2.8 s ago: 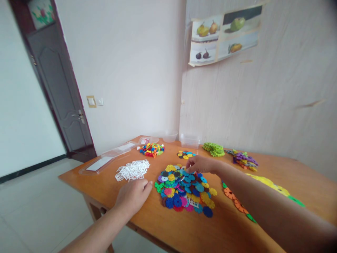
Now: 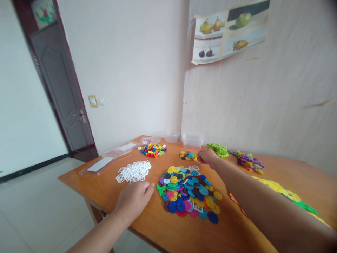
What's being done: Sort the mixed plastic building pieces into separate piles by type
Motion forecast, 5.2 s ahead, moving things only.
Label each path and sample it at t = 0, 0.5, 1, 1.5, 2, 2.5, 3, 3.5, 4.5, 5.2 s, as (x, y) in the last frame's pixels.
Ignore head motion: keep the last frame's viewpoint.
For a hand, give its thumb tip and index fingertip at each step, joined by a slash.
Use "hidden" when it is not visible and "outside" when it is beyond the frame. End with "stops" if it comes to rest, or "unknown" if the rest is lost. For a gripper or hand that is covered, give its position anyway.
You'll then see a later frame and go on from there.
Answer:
white plastic window-frame piece: (193, 168) (193, 168) (193, 168) (193, 168) (191, 168) (188, 161) (150, 164) (144, 168) hidden hidden
white plastic window-frame piece: (196, 167) (196, 167) (196, 167) (196, 167) (196, 167) (196, 167) hidden hidden (196, 168) (163, 162)

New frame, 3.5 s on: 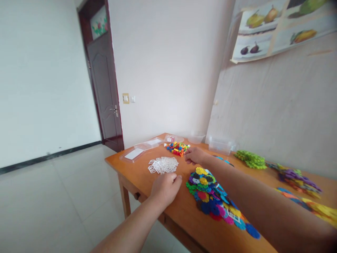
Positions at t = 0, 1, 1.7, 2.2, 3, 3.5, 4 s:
white plastic window-frame piece: hidden (224, 173) (190, 160) hidden hidden hidden hidden
small blue snowflake disc: hidden hidden hidden hidden (213, 171) (215, 168) (227, 159)

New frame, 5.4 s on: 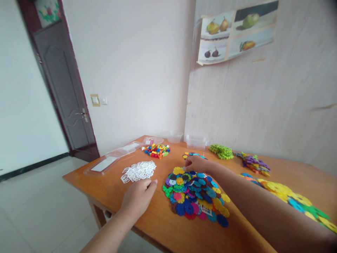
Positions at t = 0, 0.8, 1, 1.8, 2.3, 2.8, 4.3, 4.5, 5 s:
small yellow snowflake disc: hidden (180, 169) (180, 169) (176, 170) (179, 168) (205, 156) hidden hidden hidden
small yellow snowflake disc: hidden hidden hidden hidden hidden (180, 169) (181, 169) (187, 157) (201, 155)
right hand: (186, 171)/(187, 169) (200, 151)/(201, 152) unknown

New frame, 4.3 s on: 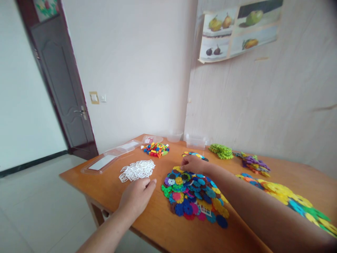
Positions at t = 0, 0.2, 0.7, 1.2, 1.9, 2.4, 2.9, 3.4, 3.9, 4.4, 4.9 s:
small yellow snowflake disc: (181, 169) (187, 157) (200, 154) hidden hidden hidden hidden hidden hidden hidden hidden
right hand: (183, 169)/(184, 167) (189, 157)/(191, 159) (201, 152)/(202, 154) unknown

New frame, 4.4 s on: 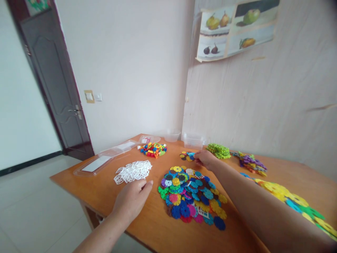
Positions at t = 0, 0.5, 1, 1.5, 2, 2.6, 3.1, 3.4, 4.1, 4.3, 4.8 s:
large yellow flower disc: (177, 169) (177, 169) (176, 168) (194, 161) (241, 169) (269, 178) (270, 185) (269, 184) hidden hidden hidden
right hand: (191, 155)/(193, 157) (185, 160)/(186, 161) (179, 173)/(179, 169) (197, 168)/(197, 163) (236, 176)/(235, 169) (269, 188)/(262, 174) (268, 189)/(260, 179) (265, 187)/(258, 178) (212, 197)/(208, 191) (210, 195)/(208, 191) (201, 170)/(203, 171)

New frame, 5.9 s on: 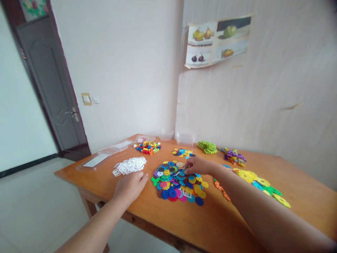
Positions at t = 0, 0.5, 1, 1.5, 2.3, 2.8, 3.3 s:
teal snowflake disc: (186, 171) (186, 164) (189, 157) (187, 157) hidden hidden hidden
right hand: (188, 173)/(187, 171) (187, 163)/(189, 163) (187, 154)/(188, 153) (186, 153)/(187, 152) (187, 168)/(188, 166) (188, 156)/(188, 157) (187, 154)/(187, 155)

